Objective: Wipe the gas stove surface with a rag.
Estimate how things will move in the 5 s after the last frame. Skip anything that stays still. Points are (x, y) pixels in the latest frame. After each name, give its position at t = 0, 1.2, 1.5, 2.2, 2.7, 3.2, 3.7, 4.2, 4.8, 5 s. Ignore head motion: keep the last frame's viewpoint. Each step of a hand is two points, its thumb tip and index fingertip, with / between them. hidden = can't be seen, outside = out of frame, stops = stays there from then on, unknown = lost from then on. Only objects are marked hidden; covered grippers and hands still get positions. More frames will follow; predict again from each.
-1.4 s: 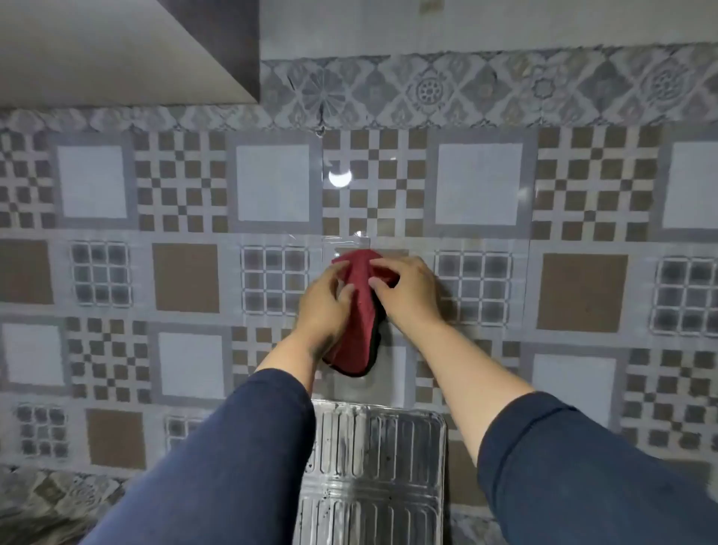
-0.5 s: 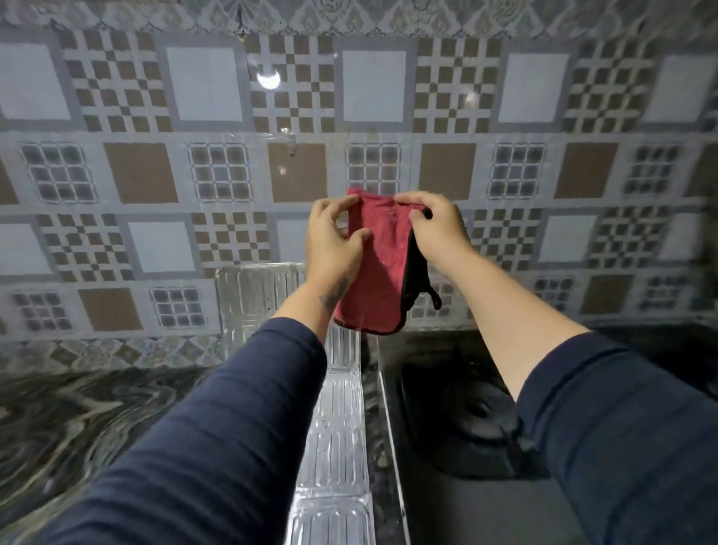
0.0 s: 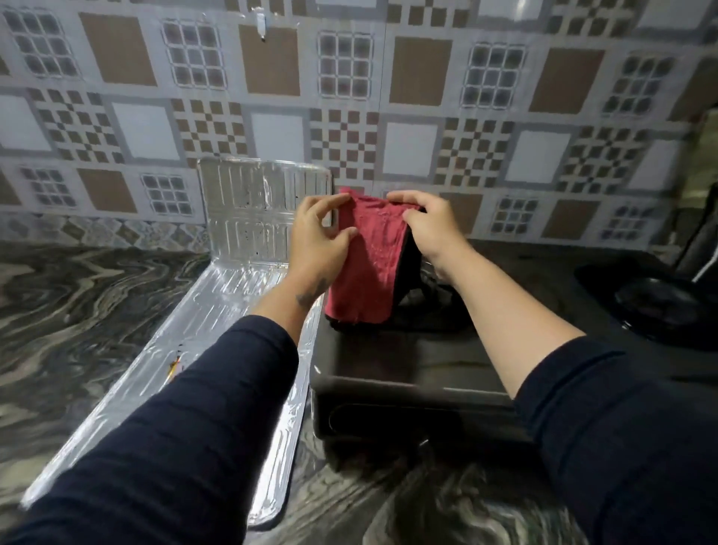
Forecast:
red rag with black trim: (370, 258) (468, 363) (466, 368) (566, 356) (634, 359) outside outside (620, 343) (572, 306) (552, 286)
left hand: (357, 227)/(352, 195) (392, 310)/(406, 296) (424, 305)/(440, 293) (505, 310)/(521, 298) (570, 320)/(575, 303) (604, 313)/(609, 288) (613, 312)/(619, 285) (564, 298)/(566, 273) (507, 278)/(512, 260) (499, 263)/(505, 247)
right hand: (407, 214)/(384, 198) (446, 359)/(442, 330) (430, 366)/(438, 334) (542, 353)/(539, 323) (608, 354)/(602, 326) outside outside (598, 339)/(595, 314) (554, 303)/(557, 282) (535, 279)/(542, 264)

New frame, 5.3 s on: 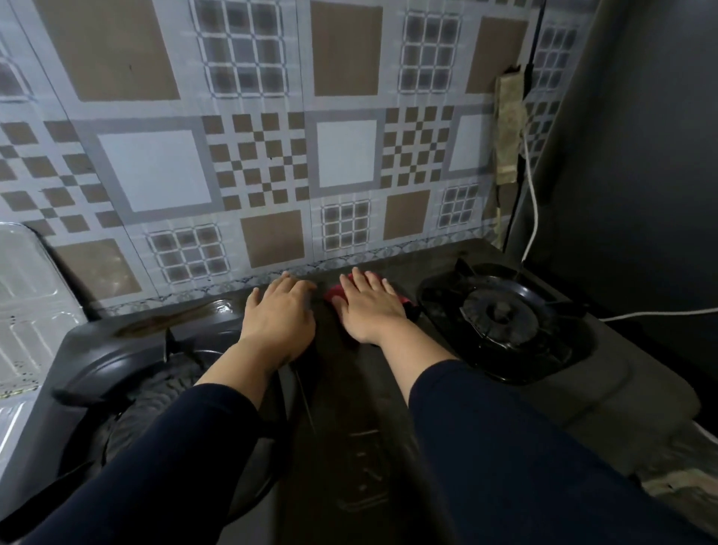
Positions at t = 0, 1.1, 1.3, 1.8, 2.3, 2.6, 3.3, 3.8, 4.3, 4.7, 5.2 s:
red rag with black trim: (359, 298) (403, 254) (437, 251) (481, 246) (430, 253) (357, 274) (325, 408) (308, 342) (272, 312) (216, 309) (89, 340)
left hand: (309, 303)/(313, 276) (348, 284)/(338, 255) (352, 279)/(343, 249) (348, 269)/(342, 239) (336, 272)/(327, 242) (306, 306)/(295, 275) (281, 364)/(250, 328) (283, 360)/(251, 324) (180, 355)/(157, 327) (120, 366)/(70, 344) (120, 361)/(63, 342)
right hand: (335, 295)/(343, 272) (380, 256)/(402, 241) (400, 248)/(434, 235) (446, 239)/(474, 223) (390, 242)/(424, 236) (342, 270)/(341, 258) (305, 428)/(291, 385) (295, 352)/(282, 324) (263, 319)/(246, 297) (203, 318)/(187, 296) (90, 350)/(59, 337)

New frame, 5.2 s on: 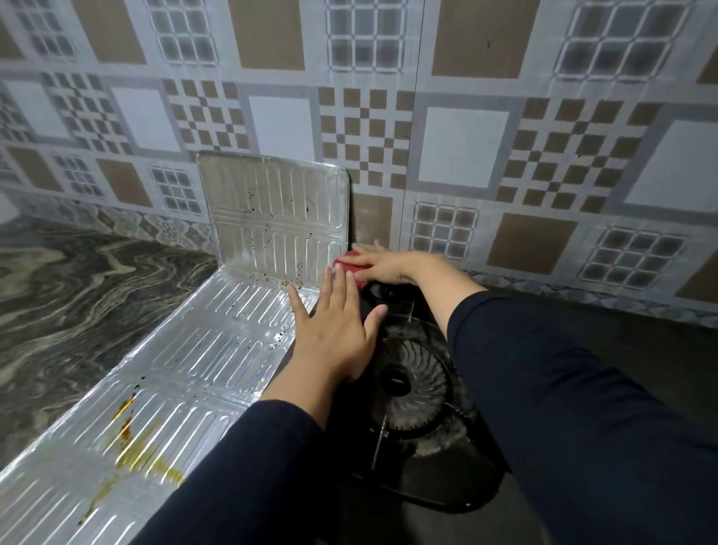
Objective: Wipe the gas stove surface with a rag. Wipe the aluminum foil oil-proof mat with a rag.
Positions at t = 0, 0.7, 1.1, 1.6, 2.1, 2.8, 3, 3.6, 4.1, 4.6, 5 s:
red rag with black trim: (353, 271) (471, 299) (537, 373) (610, 531) outside (85, 503) outside (140, 518) (192, 422) outside (180, 381)
left hand: (379, 301)/(347, 266) (385, 304)/(349, 268) (390, 307)/(359, 279) (495, 375)/(474, 341) (440, 447)/(421, 390) outside/(26, 494) outside (13, 531)/outside (7, 527)/outside outside outside
right hand: (353, 279)/(337, 260) (481, 302)/(445, 289) (532, 383)/(507, 344) outside/(577, 471) outside/(495, 506) (89, 535)/(80, 511) outside/(66, 537) outside/(129, 489) (174, 425)/(189, 384) outside (162, 383)/(185, 357)

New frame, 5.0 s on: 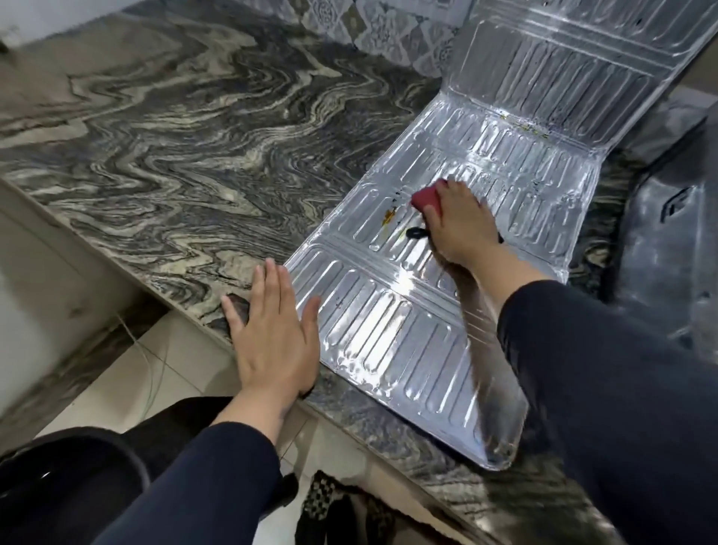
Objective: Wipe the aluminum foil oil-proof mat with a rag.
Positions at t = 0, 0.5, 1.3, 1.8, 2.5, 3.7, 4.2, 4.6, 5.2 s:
red rag with black trim: (438, 209) (342, 304) (369, 270) (461, 261) (416, 284) (382, 261) (357, 227) (426, 144) (459, 192)
ribbed aluminum foil mat: (488, 191) (488, 191) (488, 191) (488, 191) (488, 191) (436, 222) (432, 216) stops
left hand: (313, 297)/(279, 261) (307, 298)/(281, 260) (315, 298)/(279, 262) (404, 235)/(362, 205) (371, 254)/(343, 216) (289, 250)/(279, 210) (327, 209)/(319, 183) (341, 216)/(317, 179) (341, 219)/(317, 183)
right hand: (428, 205)/(439, 184) (325, 322)/(313, 297) (359, 277)/(353, 249) (444, 267)/(450, 235) (398, 289)/(400, 254) (369, 270)/(365, 239) (335, 228)/(335, 203) (421, 136)/(424, 122) (450, 189)/(454, 171)

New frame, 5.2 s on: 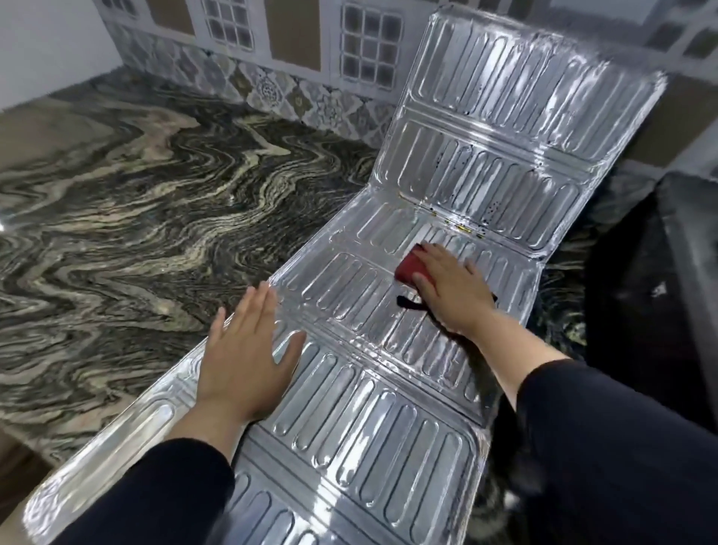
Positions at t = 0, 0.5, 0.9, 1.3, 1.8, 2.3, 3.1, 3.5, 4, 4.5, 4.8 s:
red rag with black trim: (424, 273) (421, 334) (486, 271) (443, 328) (415, 334) (469, 215) (380, 271) (372, 212) (360, 193) (424, 290) (530, 244)
ribbed aluminum foil mat: (398, 306) (398, 306) (398, 306) (364, 332) (339, 334) stops
left hand: (298, 329)/(268, 283) (300, 326)/(269, 281) (297, 329)/(269, 283) (326, 292)/(310, 268) (369, 289)/(356, 257) (368, 288)/(355, 251) (356, 285)/(318, 251) (365, 286)/(323, 252) (367, 287)/(325, 252) (360, 288)/(325, 257) (512, 170)/(488, 192)
right hand: (415, 273)/(416, 250) (410, 337)/(412, 301) (475, 268)/(488, 249) (423, 323)/(436, 294) (399, 335)/(402, 302) (460, 214)/(465, 200) (362, 269)/(354, 247) (360, 210)/(351, 198) (343, 196)/(347, 176) (410, 283)/(403, 281) (512, 183)/(484, 225)

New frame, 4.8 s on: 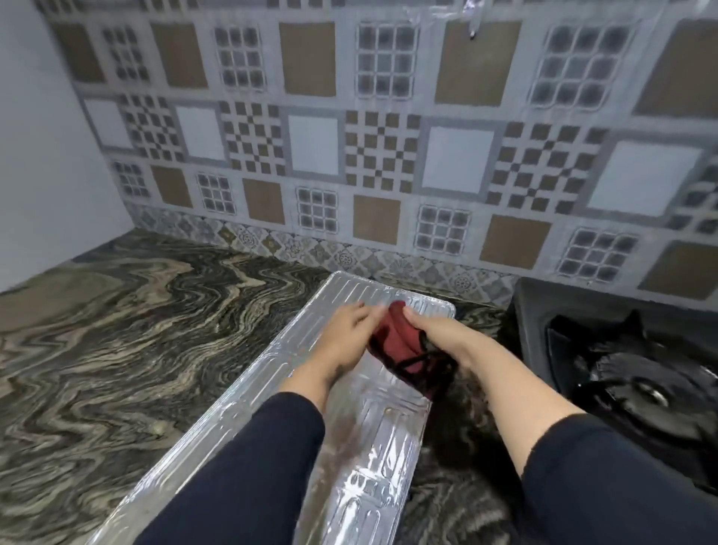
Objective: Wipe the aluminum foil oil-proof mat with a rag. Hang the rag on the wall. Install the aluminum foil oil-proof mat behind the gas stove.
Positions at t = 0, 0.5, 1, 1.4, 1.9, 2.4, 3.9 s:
red rag with black trim: (408, 348) (454, 176) (483, 42) (467, 60) (466, 52) stops
ribbed aluminum foil mat: (314, 421) (314, 421) (314, 421) (314, 421) (314, 421) (290, 474) (57, 531)
left hand: (391, 303)/(391, 312) (429, 141)/(416, 146) (467, 43)/(476, 2) (456, 59)/(460, 24) (397, 128)/(408, 108) (194, 400)/(209, 384) outside
right hand: (399, 308)/(392, 335) (487, 176)/(492, 156) (494, 29)/(499, 1) (486, 52)/(487, 28) (442, 125)/(434, 109) (250, 396)/(232, 390) (150, 309)/(129, 314)

